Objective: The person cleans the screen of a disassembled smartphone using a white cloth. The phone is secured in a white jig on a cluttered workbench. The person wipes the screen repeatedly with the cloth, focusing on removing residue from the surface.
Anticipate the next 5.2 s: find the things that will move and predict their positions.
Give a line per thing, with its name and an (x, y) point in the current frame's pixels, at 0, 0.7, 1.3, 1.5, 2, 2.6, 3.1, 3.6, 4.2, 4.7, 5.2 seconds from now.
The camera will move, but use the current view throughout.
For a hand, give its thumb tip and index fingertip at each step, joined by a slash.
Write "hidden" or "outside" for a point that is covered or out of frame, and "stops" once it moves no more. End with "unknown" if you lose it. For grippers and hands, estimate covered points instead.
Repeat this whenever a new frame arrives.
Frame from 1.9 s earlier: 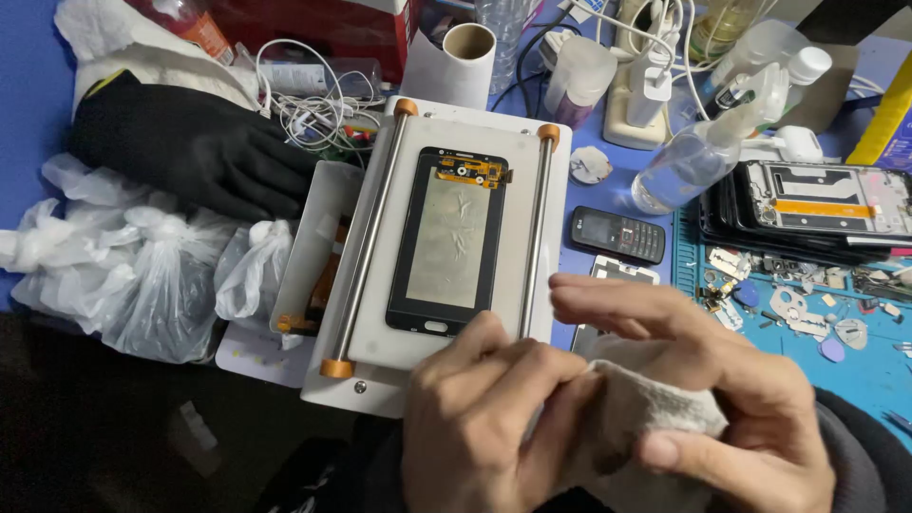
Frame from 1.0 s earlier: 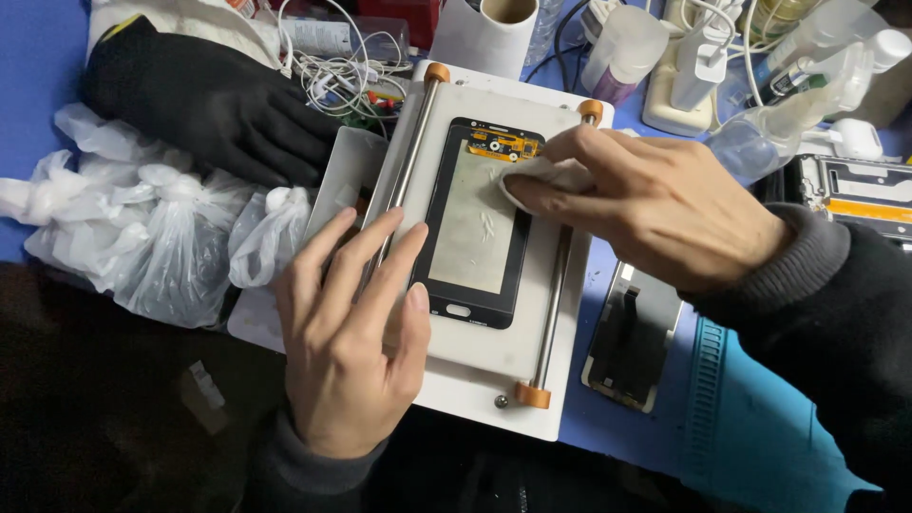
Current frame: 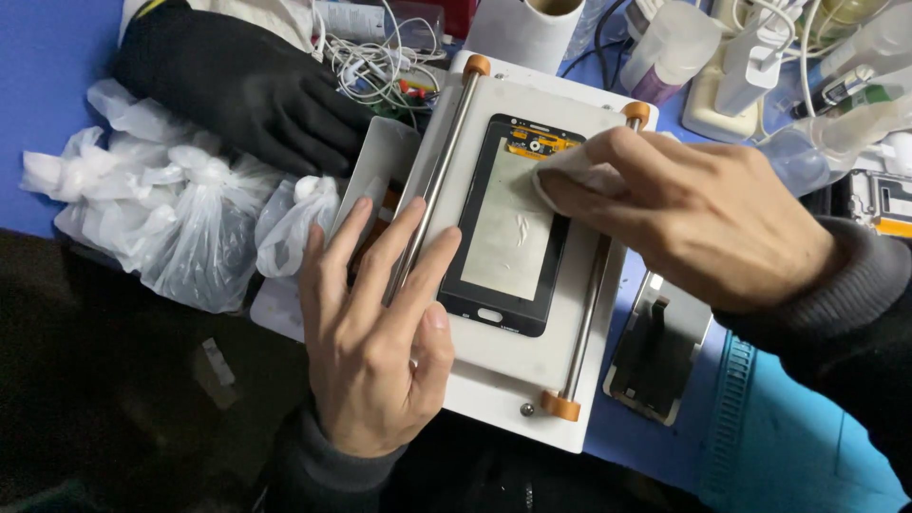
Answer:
white cleaning cloth: (577, 171) (543, 173) (579, 223) (530, 165) (500, 258) (484, 214) (488, 213) (559, 289) (458, 289) (474, 303) (600, 284)
left hand: (440, 320)/(457, 238) (436, 324)/(459, 245) (437, 324)/(451, 245) (437, 324)/(451, 246) (434, 328)/(451, 240) (425, 327)/(404, 235) (430, 330)/(442, 237) (433, 325)/(439, 227) (430, 337)/(434, 228) (437, 341)/(462, 241) (440, 342)/(465, 248)
right hand: (589, 207)/(554, 177) (577, 199)/(533, 178) (615, 254)/(554, 241) (558, 188)/(505, 151) (591, 266)/(492, 266) (524, 233)/(452, 229) (524, 235)/(470, 227) (613, 329)/(557, 312) (515, 316)/(472, 295) (523, 339)/(482, 323) (652, 293)/(583, 323)

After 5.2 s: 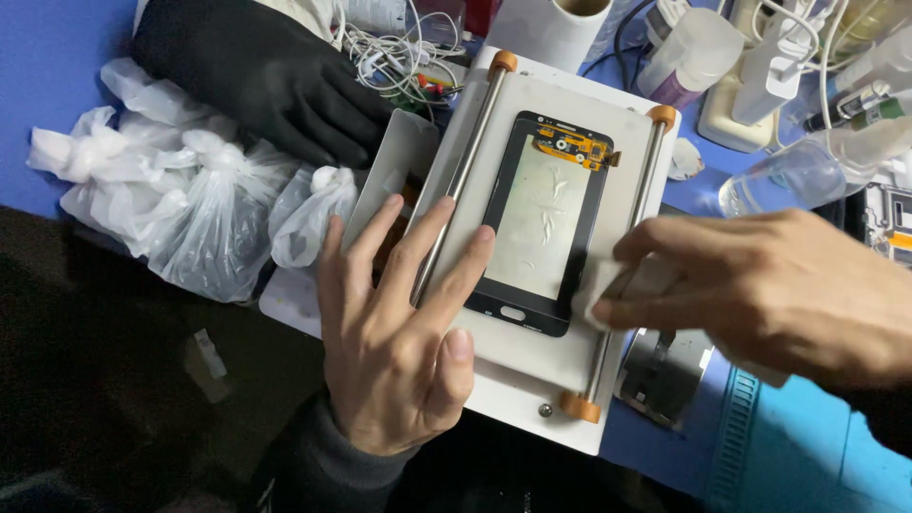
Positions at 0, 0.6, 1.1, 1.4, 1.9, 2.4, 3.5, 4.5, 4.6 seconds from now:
white cleaning cloth: (624, 282) (589, 320) (607, 266) (639, 179) (650, 158) (640, 196) (638, 82) (599, 94) (613, 96)
right hand: (676, 294)/(605, 320) (645, 342)/(567, 342) (656, 285)/(588, 283) (676, 228)/(637, 199) (662, 178)/(625, 185) (638, 219)/(619, 228) (648, 115)/(591, 116) (629, 121)/(559, 137) (630, 134)/(570, 142)

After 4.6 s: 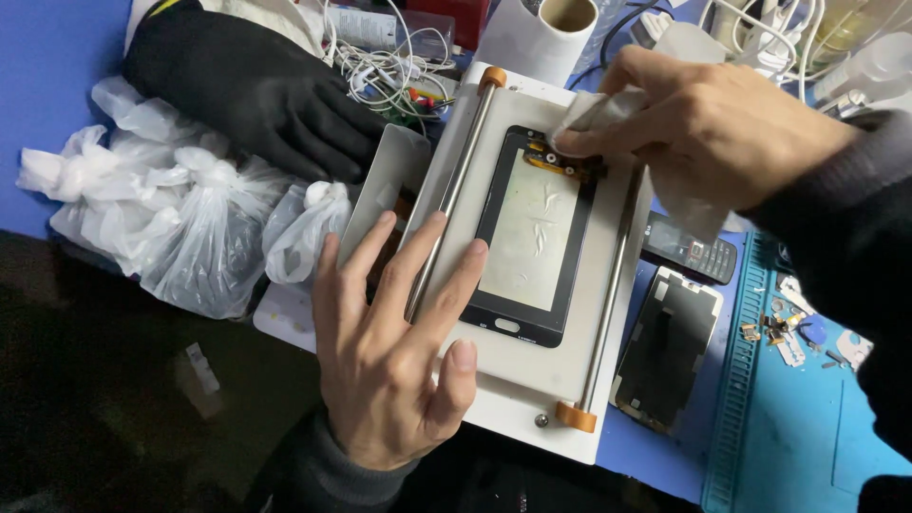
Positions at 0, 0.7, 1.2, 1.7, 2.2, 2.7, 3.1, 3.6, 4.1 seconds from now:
white cleaning cloth: (606, 111) (593, 140) (588, 138) (598, 116) (551, 116) (554, 109) (530, 138) (604, 157) (495, 118)
left hand: (468, 345)/(488, 252) (469, 343)/(490, 255) (475, 344)/(490, 251) (469, 343)/(487, 254) (475, 346)/(490, 253) (474, 346)/(476, 242) (472, 342)/(440, 228) (476, 349)/(449, 233) (486, 358)/(444, 235)
right hand: (622, 149)/(564, 156) (650, 142)/(559, 170) (615, 165)/(544, 178) (640, 136)/(549, 146) (577, 145)/(516, 148) (575, 131)/(525, 148) (544, 146)/(526, 128) (525, 123)/(514, 122) (515, 133)/(488, 152)

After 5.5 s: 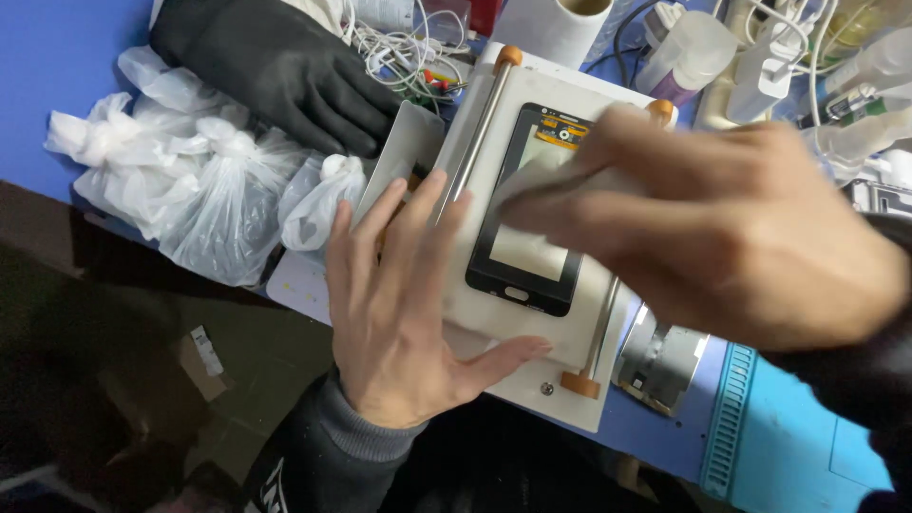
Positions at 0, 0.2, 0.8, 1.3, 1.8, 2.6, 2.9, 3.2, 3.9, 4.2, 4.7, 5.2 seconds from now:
white cleaning cloth: (549, 180) (560, 293) (559, 304) (572, 312) (590, 325) (504, 286) (578, 316) (543, 303) (610, 284) (622, 243) (619, 230) (618, 164)
left hand: (556, 341)/(467, 193) (562, 356)/(494, 212) (566, 368)/(489, 216) (553, 374)/(496, 217) (551, 369)/(497, 219) (548, 350)/(500, 214) (549, 349)/(498, 215) (545, 351)/(496, 211) (528, 357)/(493, 219) (531, 354)/(493, 213) (526, 353)/(491, 219) (527, 349)/(484, 225)
right hand: (578, 225)/(520, 222) (598, 320)/(544, 299) (596, 353)/(541, 309) (635, 355)/(567, 323) (649, 373)/(600, 338) (551, 337)/(514, 288) (631, 364)/(587, 335) (618, 354)/(540, 311) (681, 286)/(611, 272) (687, 250)/(609, 238) (671, 239)/(590, 238) (638, 197)/(593, 166)

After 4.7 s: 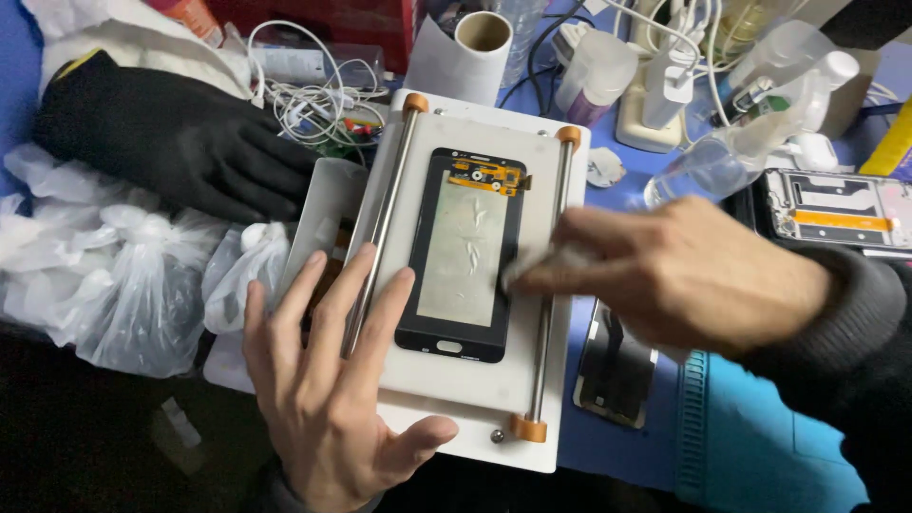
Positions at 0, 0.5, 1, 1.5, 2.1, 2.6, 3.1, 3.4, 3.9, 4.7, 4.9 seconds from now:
white cleaning cloth: (544, 262) (531, 200) (530, 302) (532, 204) (536, 360) (627, 415) (692, 512) (695, 505) (745, 465) (700, 377) (706, 363)
clear spray bottle: (715, 161) (715, 161) (715, 161) (715, 161) (715, 161) (715, 161) (715, 161) (715, 161) (715, 161) (801, 268) outside
left hand: (446, 427)/(411, 279) (454, 415)/(410, 283) (458, 416)/(410, 282) (458, 417)/(398, 272) (455, 408)/(408, 284) (451, 400)/(401, 281) (675, 504)/(675, 471) outside (718, 481)/(739, 435) (687, 399)/(674, 333) (674, 384)/(673, 332)
right hand: (595, 263)/(518, 276) (555, 228)/(507, 205) (559, 311)/(504, 313) (559, 240)/(509, 218) (587, 379)/(518, 374) (651, 448)/(659, 431) outside outside/(768, 512) (793, 202)/(899, 104) (754, 294)/(871, 188) outside/(904, 392)

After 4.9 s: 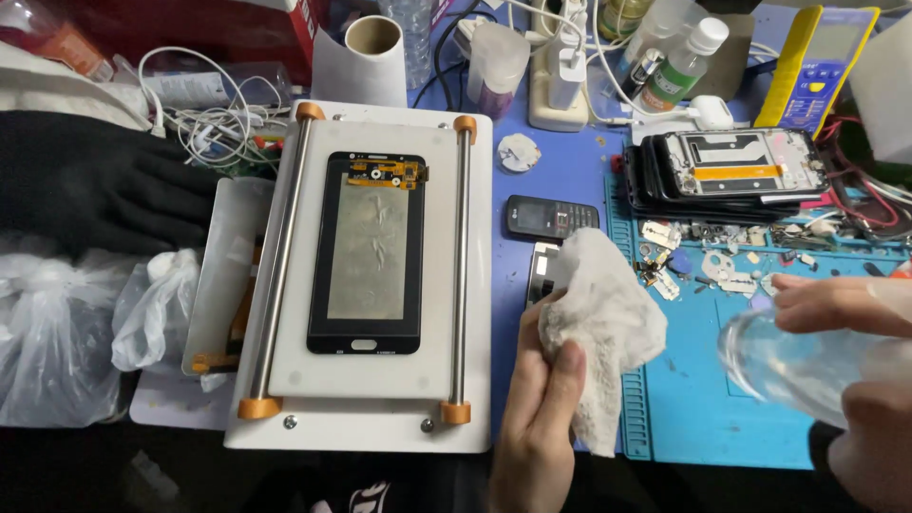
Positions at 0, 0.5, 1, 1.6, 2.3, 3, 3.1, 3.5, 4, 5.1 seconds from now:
white cleaning cloth: (601, 328) (589, 322) (599, 332) (629, 408) (630, 415) (620, 502) (615, 493) (616, 436) (642, 338) (427, 206)
clear spray bottle: (826, 356) (704, 436) (695, 437) (641, 131) (582, 117) stops
left hand: (570, 353)/(574, 303) (543, 333)/(593, 310) (553, 341)/(611, 328) (587, 426)/(603, 365) (591, 414)/(609, 369) (565, 478)/(576, 464) (581, 494)/(599, 470) outside/(567, 431) outside (305, 348)/(290, 261)
right hand: (839, 376)/(789, 324) (703, 400)/(646, 361) (683, 411)/(640, 383) (651, 80)/(674, 43) (649, 291)/(611, 215) outside outside (630, 437)/(591, 403) (586, 359)/(565, 309) (467, 234)/(459, 241)

